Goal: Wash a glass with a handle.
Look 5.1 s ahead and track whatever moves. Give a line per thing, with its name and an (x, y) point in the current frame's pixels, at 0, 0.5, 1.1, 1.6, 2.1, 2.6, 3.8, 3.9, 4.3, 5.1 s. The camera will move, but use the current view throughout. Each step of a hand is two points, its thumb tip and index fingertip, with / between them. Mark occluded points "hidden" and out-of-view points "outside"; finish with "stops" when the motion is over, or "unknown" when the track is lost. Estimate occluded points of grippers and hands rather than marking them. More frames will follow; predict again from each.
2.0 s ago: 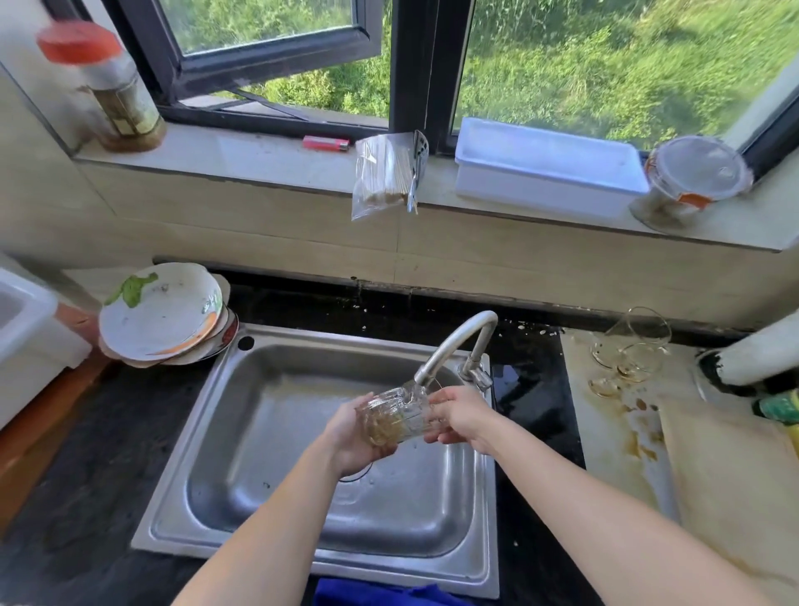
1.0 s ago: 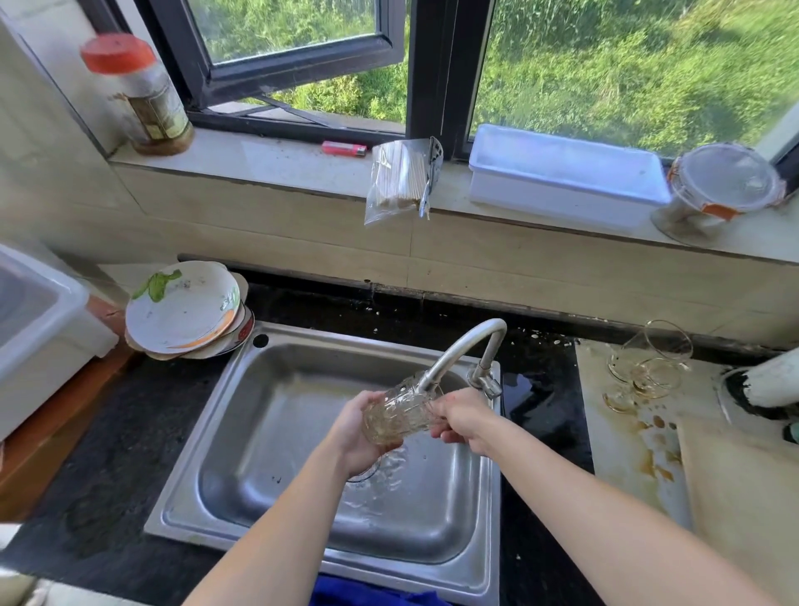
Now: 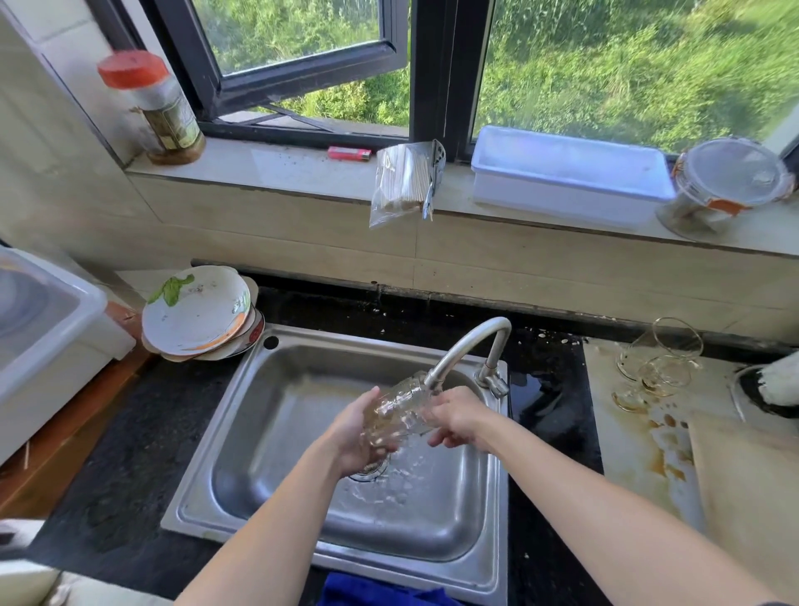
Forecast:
clear glass mug with handle: (399, 414) (397, 407) (403, 412) (408, 409) (406, 414) (404, 406) (442, 410) (444, 407) (439, 412) (414, 403)
left hand: (382, 391)/(400, 414) (384, 390)/(408, 404) (392, 395)/(411, 404) (390, 394)/(405, 409) (391, 395)/(413, 408) (368, 395)/(394, 384) (418, 389)/(421, 397) (416, 394)/(427, 393) (429, 373)/(409, 384) (397, 372)/(409, 398)
right hand: (421, 408)/(422, 413) (423, 416)/(418, 411) (437, 411)/(435, 419) (441, 405)/(434, 414) (428, 409)/(428, 415) (427, 403)/(425, 419) (459, 373)/(450, 381) (459, 374)/(450, 382) (454, 376)/(438, 395) (434, 420)/(409, 410)

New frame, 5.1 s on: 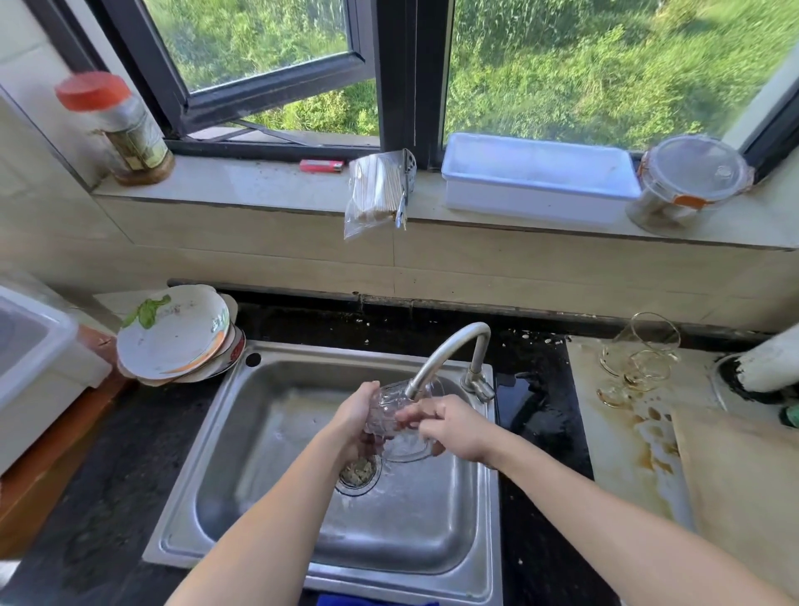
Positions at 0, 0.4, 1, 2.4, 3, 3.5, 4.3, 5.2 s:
clear glass mug with handle: (398, 415) (391, 421) (389, 407) (381, 421) (385, 417) (393, 422) (429, 418) (407, 421)
left hand: (380, 383)/(393, 409) (377, 387)/(383, 413) (373, 396)/(384, 394) (377, 401)/(386, 414) (372, 397)/(376, 423) (381, 389)/(399, 410) (407, 386)/(423, 392) (383, 409)/(398, 414)
right hand: (418, 431)/(392, 422) (436, 446)/(394, 427) (395, 417)/(401, 429) (405, 447)/(392, 432) (392, 449)/(376, 435) (388, 427)/(383, 429) (452, 387)/(444, 382) (432, 387)/(433, 405)

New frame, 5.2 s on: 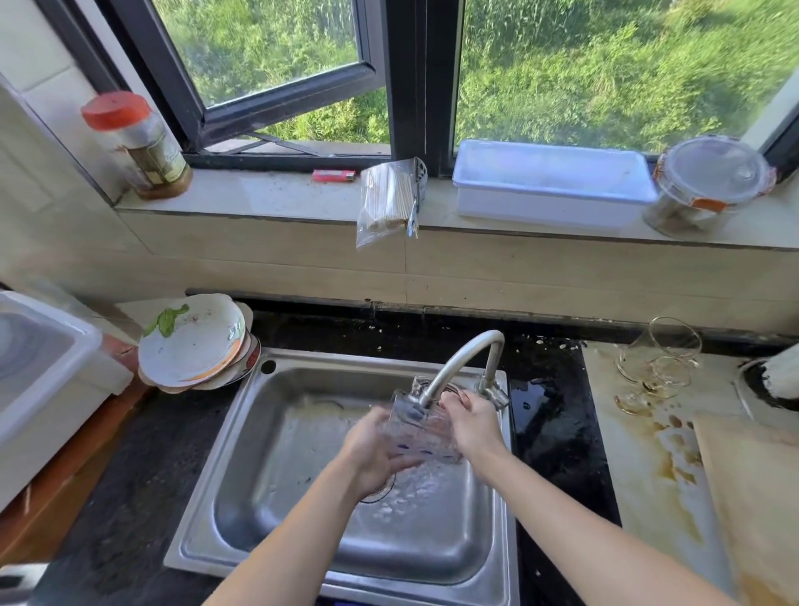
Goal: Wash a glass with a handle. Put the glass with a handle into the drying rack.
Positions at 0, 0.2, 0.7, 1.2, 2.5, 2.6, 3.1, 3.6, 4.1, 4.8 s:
clear glass mug with handle: (421, 430) (425, 427) (426, 434) (414, 441) (640, 534) outside hidden hidden hidden hidden
left hand: (397, 417)/(411, 422) (406, 436)/(412, 435) (389, 420)/(410, 397) (390, 427)/(403, 434) (564, 468)/(555, 473) (634, 508)/(624, 513) unknown
right hand: (446, 395)/(447, 413) (440, 402)/(441, 382) (434, 398)/(432, 410) (414, 406)/(416, 405) (642, 540)/(662, 599) outside unknown

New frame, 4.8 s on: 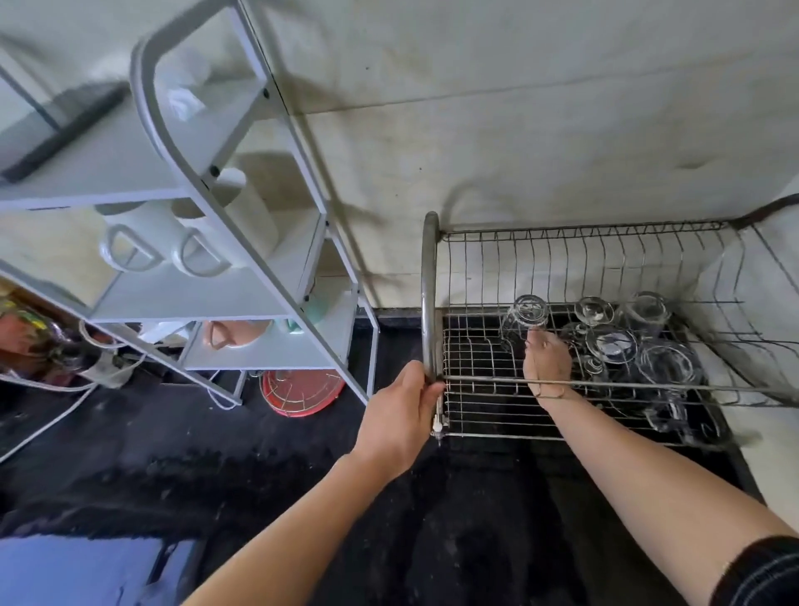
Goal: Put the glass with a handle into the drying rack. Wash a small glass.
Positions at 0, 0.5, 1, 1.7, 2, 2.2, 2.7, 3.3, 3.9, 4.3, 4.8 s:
left hand: (436, 381)/(420, 394) (376, 432)/(375, 413) outside outside outside outside outside outside outside outside outside
right hand: (532, 325)/(522, 351) (499, 390)/(526, 379) (136, 560)/(150, 539) outside outside outside outside outside outside outside outside

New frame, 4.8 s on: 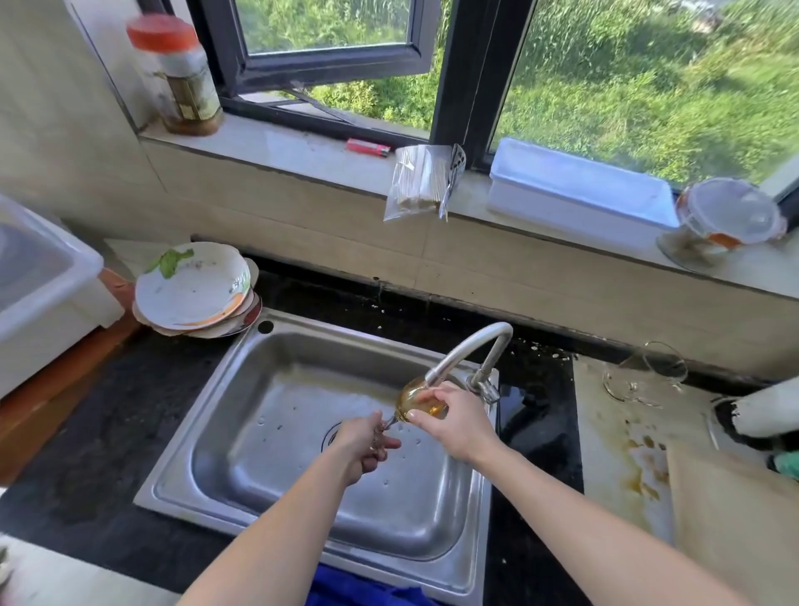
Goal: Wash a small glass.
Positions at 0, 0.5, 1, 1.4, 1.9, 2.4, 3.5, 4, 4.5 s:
small stemmed glass: (416, 404) (413, 398) (395, 388) (398, 391) (413, 393) (400, 392) (401, 395) (394, 405) (405, 404)
left hand: (377, 415)/(386, 431) (379, 423)/(385, 432) (360, 373)/(346, 382) (358, 377)/(359, 378) (393, 378)/(395, 391) (382, 391)/(382, 399) (377, 387)/(378, 393) (372, 388)/(367, 403) (375, 402)/(378, 413)
right hand: (408, 411)/(414, 405) (405, 409)/(424, 385) (414, 401)/(423, 390) (418, 398)/(424, 402) (421, 405)/(414, 391) (411, 414)/(404, 402) (399, 401)/(403, 415) (415, 426)/(415, 424) (406, 405)/(430, 425)

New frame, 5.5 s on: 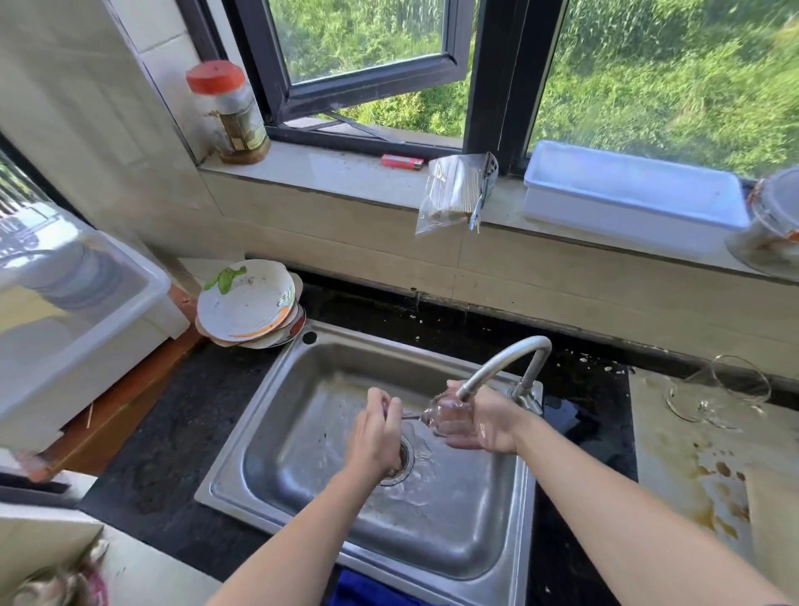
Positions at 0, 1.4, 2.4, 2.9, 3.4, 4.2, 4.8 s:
small stemmed glass: (437, 416) (476, 423) (508, 441) (477, 419) (406, 419) (484, 413) (491, 434)
left hand: (393, 396)/(391, 408) (463, 411)/(466, 409) (492, 397)/(497, 394) (438, 394)/(441, 403) (369, 410)/(377, 416) (476, 409)/(485, 415) (491, 401)/(488, 393)
right hand: (444, 384)/(441, 406) (476, 440)/(469, 408) (518, 433)/(504, 459) (489, 398)/(490, 402) (409, 382)/(414, 396) (472, 431)/(485, 386) (479, 467)/(482, 437)

